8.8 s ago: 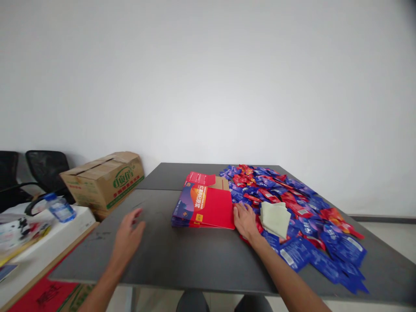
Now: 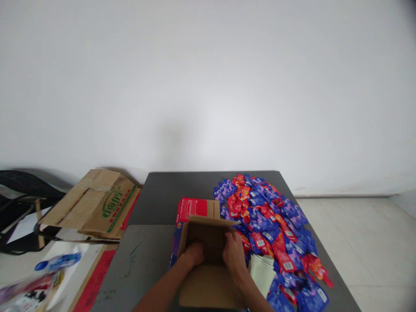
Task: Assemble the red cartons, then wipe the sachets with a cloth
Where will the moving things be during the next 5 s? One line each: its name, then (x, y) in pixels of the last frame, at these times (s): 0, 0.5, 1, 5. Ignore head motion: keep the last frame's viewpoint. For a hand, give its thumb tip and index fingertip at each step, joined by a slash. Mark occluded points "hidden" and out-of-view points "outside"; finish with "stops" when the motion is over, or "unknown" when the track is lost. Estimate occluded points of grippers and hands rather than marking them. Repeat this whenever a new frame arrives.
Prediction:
red printed carton: (208, 256) (209, 255) (207, 253) (157, 172)
red printed carton: (197, 209) (197, 209) (197, 209) (198, 243)
left hand: (204, 255)/(208, 250) (184, 247)/(181, 224) (186, 252)/(191, 227) (193, 242)/(189, 221)

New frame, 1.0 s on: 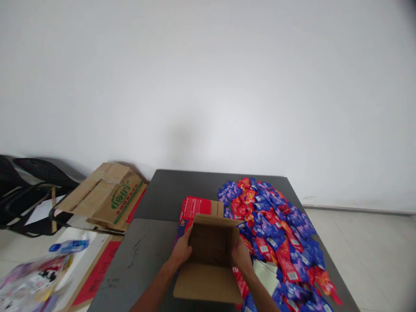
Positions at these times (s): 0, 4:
red printed carton: (211, 250) (166, 169)
red printed carton: (200, 207) (201, 240)
left hand: (189, 248)/(195, 225) (196, 239)/(194, 218)
right hand: (237, 243)/(235, 236) (220, 236)/(220, 234)

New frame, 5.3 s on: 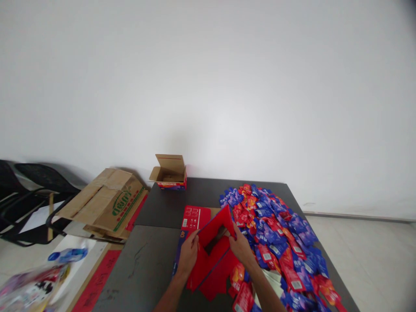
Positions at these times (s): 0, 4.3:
red printed carton: (214, 251) (217, 219)
left hand: (198, 236)/(201, 230) (195, 219)/(194, 207)
right hand: (232, 236)/(231, 221) (247, 228)/(238, 221)

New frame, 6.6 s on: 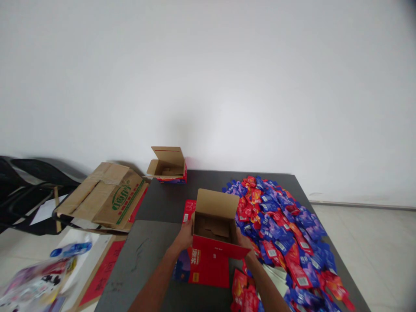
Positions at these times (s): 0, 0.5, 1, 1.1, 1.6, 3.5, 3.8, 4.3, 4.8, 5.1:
red printed carton: (215, 228) (216, 232) (214, 233) (214, 232) (213, 231) (214, 235) (214, 233) (214, 232) (213, 235) (214, 237)
right hand: (234, 233)/(231, 233) (233, 228)/(231, 225) (233, 232)/(232, 219) (233, 232)/(233, 218) (221, 241)/(214, 232) unknown

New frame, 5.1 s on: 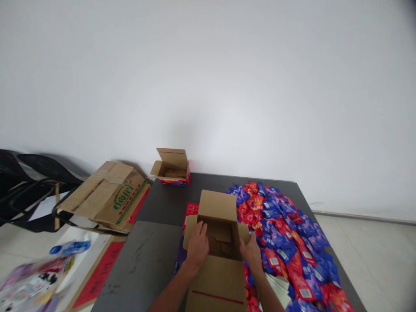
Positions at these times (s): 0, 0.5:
left hand: (204, 238)/(204, 225) (194, 248)/(197, 224)
right hand: (243, 239)/(252, 231) (239, 239)/(237, 242)

